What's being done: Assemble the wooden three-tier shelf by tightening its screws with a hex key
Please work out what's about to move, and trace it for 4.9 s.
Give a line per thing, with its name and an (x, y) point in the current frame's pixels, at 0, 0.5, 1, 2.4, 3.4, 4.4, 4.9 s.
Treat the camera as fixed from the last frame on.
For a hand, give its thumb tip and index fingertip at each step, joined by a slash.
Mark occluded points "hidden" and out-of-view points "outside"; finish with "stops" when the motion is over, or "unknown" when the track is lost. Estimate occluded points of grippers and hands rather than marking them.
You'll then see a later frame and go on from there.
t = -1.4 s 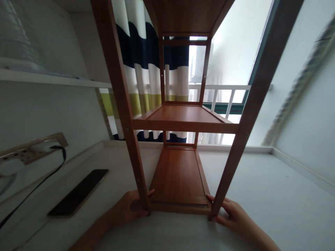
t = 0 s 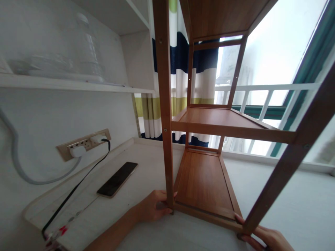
left hand: (171, 214)/(180, 196) (170, 211)/(179, 197) (170, 210)/(178, 188) stops
right hand: (244, 238)/(232, 216) (242, 235)/(232, 217) (244, 234)/(233, 207) (245, 239)/(231, 197) stops

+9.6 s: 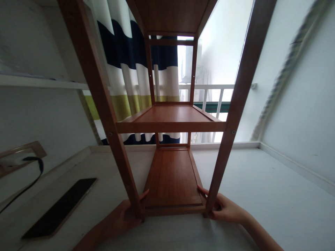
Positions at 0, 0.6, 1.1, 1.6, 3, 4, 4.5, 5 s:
right hand: (210, 217)/(197, 187) (209, 217)/(197, 186) (210, 218)/(197, 186) (211, 217)/(197, 186) (210, 219)/(197, 186) (208, 217)/(198, 187) (208, 218)/(198, 186) (211, 226)/(199, 185)

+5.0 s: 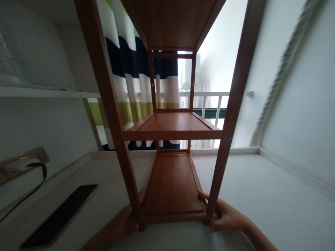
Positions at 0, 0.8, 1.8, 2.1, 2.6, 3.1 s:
right hand: (212, 233)/(199, 191) (252, 140)/(243, 143) (227, 137)/(218, 127) (228, 137)/(216, 131) stops

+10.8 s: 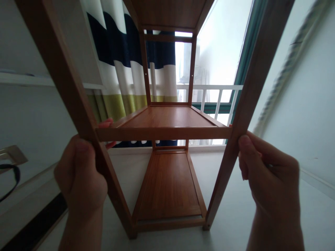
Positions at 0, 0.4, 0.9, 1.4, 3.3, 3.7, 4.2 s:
left hand: (91, 143)/(105, 129) (89, 142)/(106, 129) (95, 142)/(103, 125) (121, 149)/(65, 112) unknown
right hand: (240, 142)/(243, 126) (241, 142)/(240, 127) (241, 143)/(237, 127) (237, 143)/(258, 111) (240, 143)/(241, 129) (238, 149)/(239, 128) (240, 146)/(243, 128)

